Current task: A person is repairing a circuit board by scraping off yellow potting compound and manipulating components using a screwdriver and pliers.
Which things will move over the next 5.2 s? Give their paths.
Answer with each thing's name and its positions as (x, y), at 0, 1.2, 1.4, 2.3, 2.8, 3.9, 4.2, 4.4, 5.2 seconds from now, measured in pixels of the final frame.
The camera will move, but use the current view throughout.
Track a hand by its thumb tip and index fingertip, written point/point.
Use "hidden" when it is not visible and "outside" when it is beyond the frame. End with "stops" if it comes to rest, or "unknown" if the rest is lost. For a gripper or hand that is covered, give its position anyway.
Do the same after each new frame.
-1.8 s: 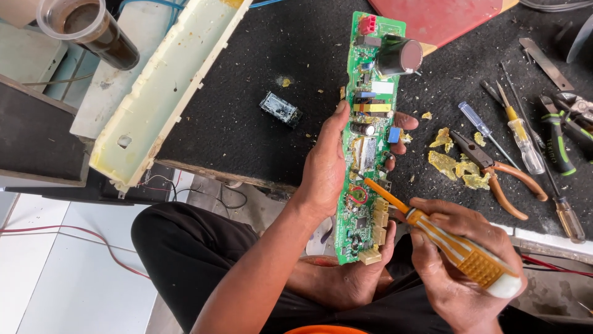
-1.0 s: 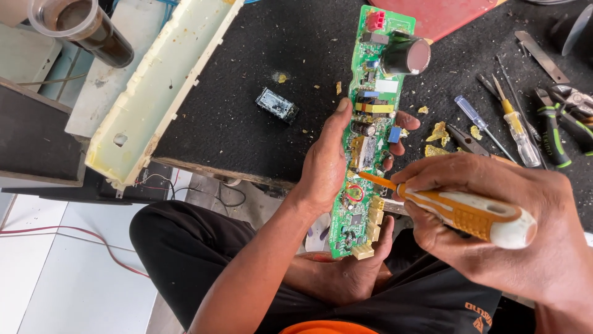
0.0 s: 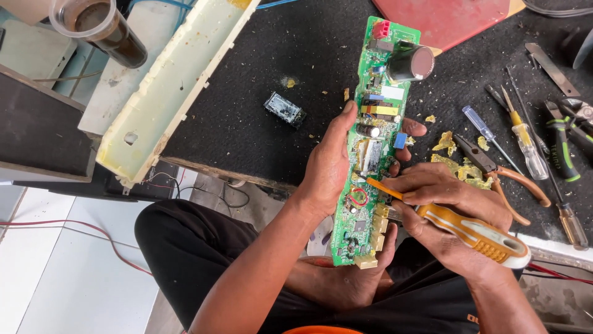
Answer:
orange and white screwdriver: (449, 223) (447, 233) (455, 220) (451, 216) (464, 183) (446, 234) (459, 211) (468, 217) (461, 225)
left hand: (355, 103)/(412, 124) (355, 104)/(407, 126) (357, 105)/(410, 129) (351, 103)/(404, 126) (358, 104)/(413, 135) (355, 106)/(407, 128) (359, 109)/(410, 135) (362, 107)/(411, 130) (365, 110)/(415, 136)
right hand: (393, 207)/(408, 204) (392, 207)/(402, 205) (396, 203)/(405, 199) (393, 199)/(402, 195) (404, 189)/(405, 180) (390, 204)/(399, 204) (395, 204)/(399, 194) (396, 207)/(406, 200) (397, 207)/(401, 206)

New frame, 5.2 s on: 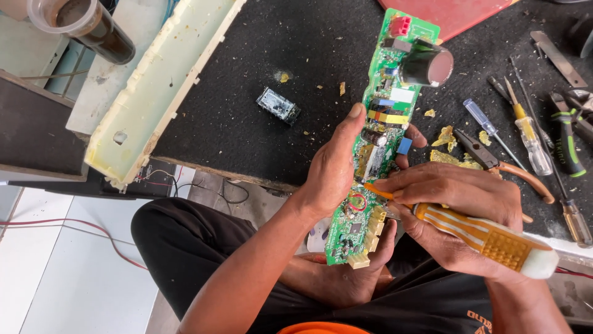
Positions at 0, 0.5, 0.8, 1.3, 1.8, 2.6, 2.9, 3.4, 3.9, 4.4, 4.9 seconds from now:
green circuit board: (380, 140) (381, 141) (383, 141) (383, 143) (378, 147) (378, 136) (372, 131) (389, 128) (348, 148) (348, 150) (362, 145)
orange and white screwdriver: (461, 228) (469, 215) (474, 222) (482, 240) (479, 253) (474, 283) (450, 283) (445, 274) (442, 282) (437, 284) (436, 286)
left hand: (360, 106)/(413, 133) (364, 107)/(416, 134) (365, 106)/(417, 134) (364, 102)/(421, 128) (355, 96)/(414, 109) (339, 103)/(422, 118) (333, 112)/(423, 120) (346, 113)/(436, 127) (310, 147)/(307, 137) (309, 153)/(316, 135) (322, 136)/(369, 136)
right hand: (394, 209)/(398, 208) (397, 203)/(398, 200) (404, 208)/(404, 207) (417, 213)/(421, 213) (417, 210)/(434, 213) (436, 281)/(442, 229) (416, 260)/(417, 235) (398, 238)/(409, 227) (395, 246)/(403, 238) (389, 245)/(394, 240) (391, 250)/(398, 240)

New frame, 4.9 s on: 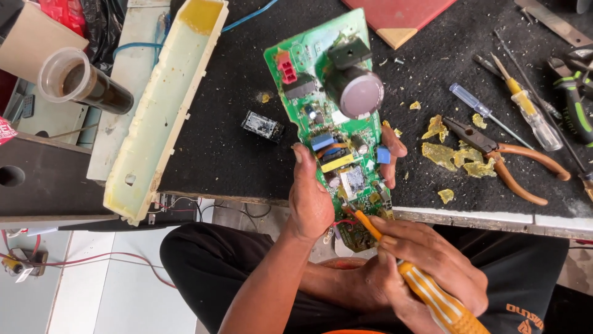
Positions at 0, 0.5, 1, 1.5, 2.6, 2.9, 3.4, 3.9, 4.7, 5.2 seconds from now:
orange and white screwdriver: (426, 289) (415, 292) (423, 295) (419, 292) (372, 301) (356, 308) (384, 290) (371, 299) (462, 300) (487, 125)
left hand: (298, 152)/(351, 142) (306, 163)/(320, 140) (299, 165)/(335, 145) (297, 161)/(326, 146) (308, 153)/(392, 160) (312, 149)/(393, 163) (310, 134)/(388, 142) (312, 134)/(389, 143) (312, 125)/(386, 134) (307, 126)/(388, 133)
right hand: (377, 257)/(385, 245) (367, 249)/(372, 245) (372, 252)/(378, 246) (369, 248)/(376, 245) (372, 257)/(374, 244) (364, 263)/(366, 244) (372, 240)/(379, 234) (366, 248)/(369, 236) (421, 227)/(426, 219) (515, 131)/(494, 73)

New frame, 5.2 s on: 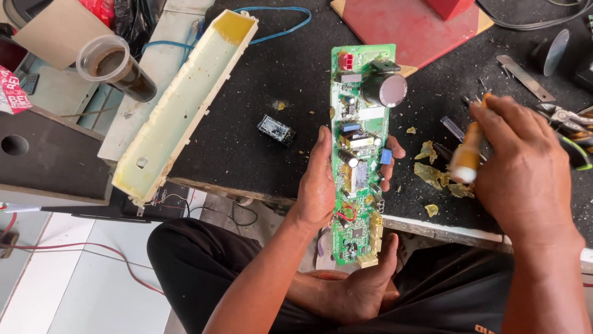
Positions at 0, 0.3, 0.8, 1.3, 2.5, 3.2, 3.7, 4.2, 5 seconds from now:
orange and white screwdriver: (472, 144) (430, 110) stops
left hand: (325, 129)/(392, 143) (324, 128)/(388, 142) (330, 132)/(387, 143) (328, 133)/(386, 145) (332, 133)/(389, 153) (330, 133)/(387, 153) (332, 135)/(389, 149) (329, 139)/(388, 160) (331, 138)/(389, 163)
right hand: (492, 157)/(478, 108) (406, 184)/(403, 164) (348, 186)/(364, 166) (350, 186)/(359, 189) (363, 197)/(360, 201) (367, 192)/(364, 192) (354, 186)/(360, 188) (354, 190)/(350, 185) (359, 201)/(361, 199)

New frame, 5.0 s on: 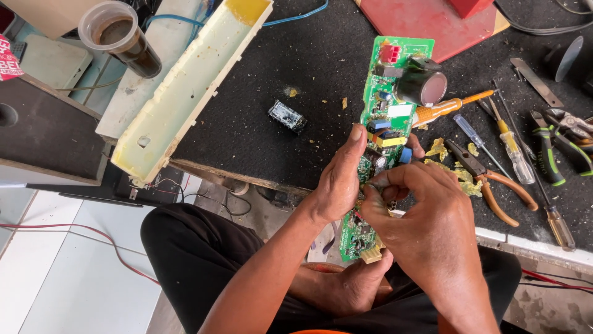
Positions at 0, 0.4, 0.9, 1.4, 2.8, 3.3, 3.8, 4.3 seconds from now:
left hand: (358, 124)/(414, 155) (361, 125)/(414, 148) (361, 123)/(416, 150) (360, 121)/(418, 152) (346, 109)/(415, 132) (348, 159)/(347, 132) (340, 146)/(345, 129) (347, 158)/(348, 133)
right hand: (376, 193)/(380, 191) (381, 200)/(384, 194) (369, 200)/(374, 188) (378, 207)/(376, 200) (385, 198)/(386, 191) (378, 185)/(372, 182) (375, 188)/(383, 183) (385, 185)/(386, 180)

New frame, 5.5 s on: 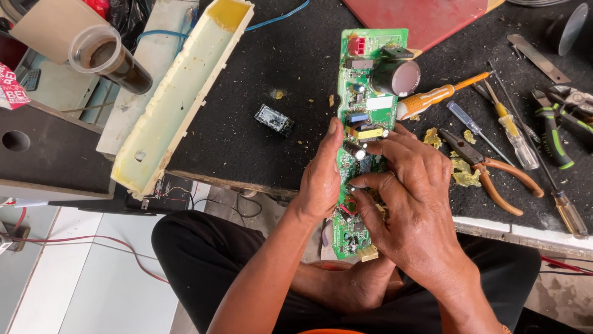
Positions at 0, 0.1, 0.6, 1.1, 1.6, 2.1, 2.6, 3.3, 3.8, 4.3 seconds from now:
green circuit board: (368, 145) (368, 145) (369, 146) (369, 145) (370, 145) (372, 146) (370, 144) (371, 144) (375, 145) (381, 146)
left hand: (332, 140)/(338, 123) (331, 138)/(338, 122) (337, 122)/(399, 124) (333, 123)/(397, 130) (337, 131)/(371, 126) (338, 122)/(397, 127) (333, 120)/(399, 121) (344, 127)/(399, 129) (355, 139)/(394, 128) (365, 148)/(397, 123)
right hand: (355, 187)/(358, 182) (354, 186)/(360, 182) (417, 168)/(416, 174) (361, 177)/(363, 173) (353, 173)/(350, 173) (379, 179)/(367, 177) (431, 176)/(429, 179) (418, 179)/(413, 183) (414, 178)/(410, 182) (415, 177)/(409, 179)

